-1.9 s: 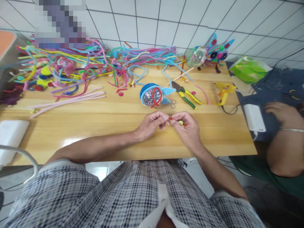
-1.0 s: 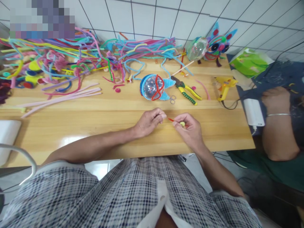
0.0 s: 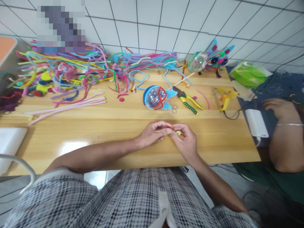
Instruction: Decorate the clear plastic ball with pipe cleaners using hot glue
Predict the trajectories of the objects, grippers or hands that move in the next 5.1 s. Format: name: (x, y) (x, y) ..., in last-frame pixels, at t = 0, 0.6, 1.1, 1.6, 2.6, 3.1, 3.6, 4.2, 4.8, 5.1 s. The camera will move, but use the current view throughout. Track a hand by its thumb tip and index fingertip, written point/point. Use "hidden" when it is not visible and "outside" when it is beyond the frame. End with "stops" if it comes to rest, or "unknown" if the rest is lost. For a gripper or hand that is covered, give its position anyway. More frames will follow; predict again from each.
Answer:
yellow and green pliers: (186, 99) (186, 99) (186, 99) (225, 95) (191, 123) (187, 125) (185, 128) (185, 127) (203, 119) (198, 121)
short red pipe cleaner: (172, 129) (166, 132) (167, 122) (168, 123) (184, 114) (180, 113) hidden hidden (180, 112) (181, 115)
yellow button: (179, 133) (165, 133) hidden hidden (172, 117) hidden hidden hidden (168, 114) (169, 116)
left hand: (174, 130)/(170, 129) (173, 127)/(168, 128) (167, 125)/(164, 126) (170, 126)/(164, 128) (181, 115)/(177, 121) (179, 119)/(174, 125) (180, 122)/(177, 127) (179, 122)/(177, 127) (176, 113)/(173, 118) (178, 116)/(175, 121)
right hand: (170, 130)/(171, 127) (206, 117)/(208, 116) (186, 105)/(191, 97) (217, 107)/(198, 105) (182, 131)/(182, 124) (182, 130)/(186, 117) (182, 132)/(183, 125) (179, 132)/(180, 123) (203, 125)/(207, 118) (195, 124)/(201, 118)

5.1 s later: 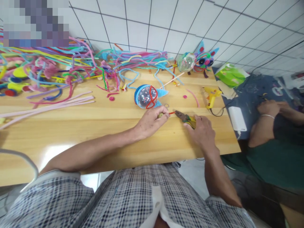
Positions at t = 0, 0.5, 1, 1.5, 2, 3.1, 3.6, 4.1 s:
clear plastic ball with blue and red pipe cleaners: (146, 96) (146, 96) (146, 96) (146, 96) (146, 96) (148, 101) (148, 104) (149, 105)
short red pipe cleaner: (171, 113) (171, 116) (174, 120) (175, 119) hidden (166, 99) (155, 100) (154, 102)
yellow button: (160, 115) (161, 118) (164, 122) (166, 123) (125, 88) stops
left hand: (168, 114)/(165, 120) (167, 118)/(166, 122) (172, 123)/(172, 126) (176, 124)/(174, 128) (127, 75)/(129, 78) (154, 101)/(146, 90) (152, 108)/(149, 95) (153, 109)/(150, 96)
right hand: (185, 122)/(191, 116) (172, 116)/(171, 117) (173, 116)/(175, 121) (173, 113)/(177, 119) (172, 102)/(176, 100) (164, 96)/(166, 97) (153, 100)/(156, 100) (153, 101)/(154, 101)

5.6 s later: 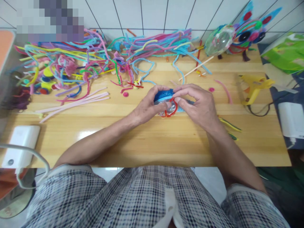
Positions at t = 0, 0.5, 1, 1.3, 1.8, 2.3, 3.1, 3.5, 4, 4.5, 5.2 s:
clear plastic ball with blue and red pipe cleaners: (165, 103) (165, 103) (166, 103) (165, 99) (171, 91) stops
yellow and green pliers: (226, 125) (226, 125) (226, 125) (226, 125) (226, 125) (226, 125) (255, 119) (210, 129) (201, 134) (197, 134) (198, 133)
short red pipe cleaner: (173, 99) (173, 99) (175, 97) (187, 88) (183, 117) (182, 131) (180, 123) (198, 120) (195, 123) hidden hidden
left hand: (172, 105)/(168, 92) (174, 107)/(168, 92) (174, 105)/(169, 91) (173, 97)/(168, 86) (184, 123)/(180, 119) (180, 135)/(175, 135) (176, 129)/(172, 128) (195, 124)/(189, 126) (191, 126)/(188, 129) (188, 128)/(186, 131) (189, 128)/(187, 132)
right hand: (174, 98)/(171, 99) (174, 98)/(174, 100) (178, 94)/(177, 98) (189, 86)/(188, 88) (185, 114)/(186, 115) (190, 130)/(192, 121) (237, 126)/(224, 123) (197, 136)/(191, 132) (190, 142)/(188, 131) (188, 140)/(187, 135) (187, 136)/(188, 133)

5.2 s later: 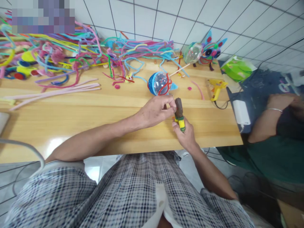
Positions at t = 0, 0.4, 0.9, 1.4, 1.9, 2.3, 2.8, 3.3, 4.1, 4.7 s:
yellow and green pliers: (180, 117) (183, 117) (178, 113) (183, 113) (183, 115) (183, 116) (183, 116) (184, 115) (196, 107) (198, 103)
left hand: (173, 110)/(172, 113) (175, 112)/(175, 115) (172, 108)/(170, 112) (173, 102)/(169, 106) (173, 103)/(170, 107) (174, 103)/(170, 107) (172, 103)/(170, 106) (173, 103)/(170, 107) (173, 102)/(169, 105) (176, 103)/(172, 107)
right hand: (172, 123)/(173, 121) (172, 121)/(172, 124) (172, 121)/(169, 120) (177, 120)/(176, 117) (177, 121)/(178, 119) (178, 122)/(178, 121) (177, 124)/(178, 125) (182, 122)/(184, 120) (196, 115)/(196, 113) (190, 106)/(192, 102)

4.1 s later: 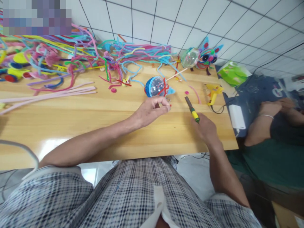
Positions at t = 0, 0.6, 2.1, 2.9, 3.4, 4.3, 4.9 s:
clear plastic ball with blue and red pipe cleaners: (156, 87) (156, 87) (156, 87) (156, 87) (156, 90) (151, 97) (150, 98)
yellow and green pliers: (193, 111) (195, 108) (200, 111) stops
short red pipe cleaner: (170, 106) (172, 108) (171, 110) (160, 99) (127, 84) stops
left hand: (170, 108)/(165, 111) (172, 110)/(168, 113) (168, 111)/(167, 115) (164, 101)/(162, 99) (157, 90)/(156, 82) (153, 99)/(147, 91) (151, 99)/(149, 88)
right hand: (192, 119)/(193, 117) (187, 110)/(189, 106) (170, 109)/(171, 111) (174, 102)/(174, 104) (174, 104)/(173, 105) (161, 110)/(155, 105) (159, 113)/(152, 109)

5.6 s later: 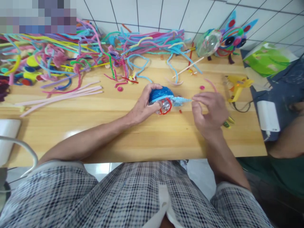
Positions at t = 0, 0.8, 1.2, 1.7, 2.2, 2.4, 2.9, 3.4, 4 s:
right hand: (191, 102)/(189, 99) (189, 99)/(186, 98) (186, 104)/(184, 98) (195, 94)/(193, 91) (195, 95)/(194, 92) (194, 96)/(194, 94) (213, 88)/(210, 88) (231, 105)/(229, 107) (217, 104)/(219, 101)

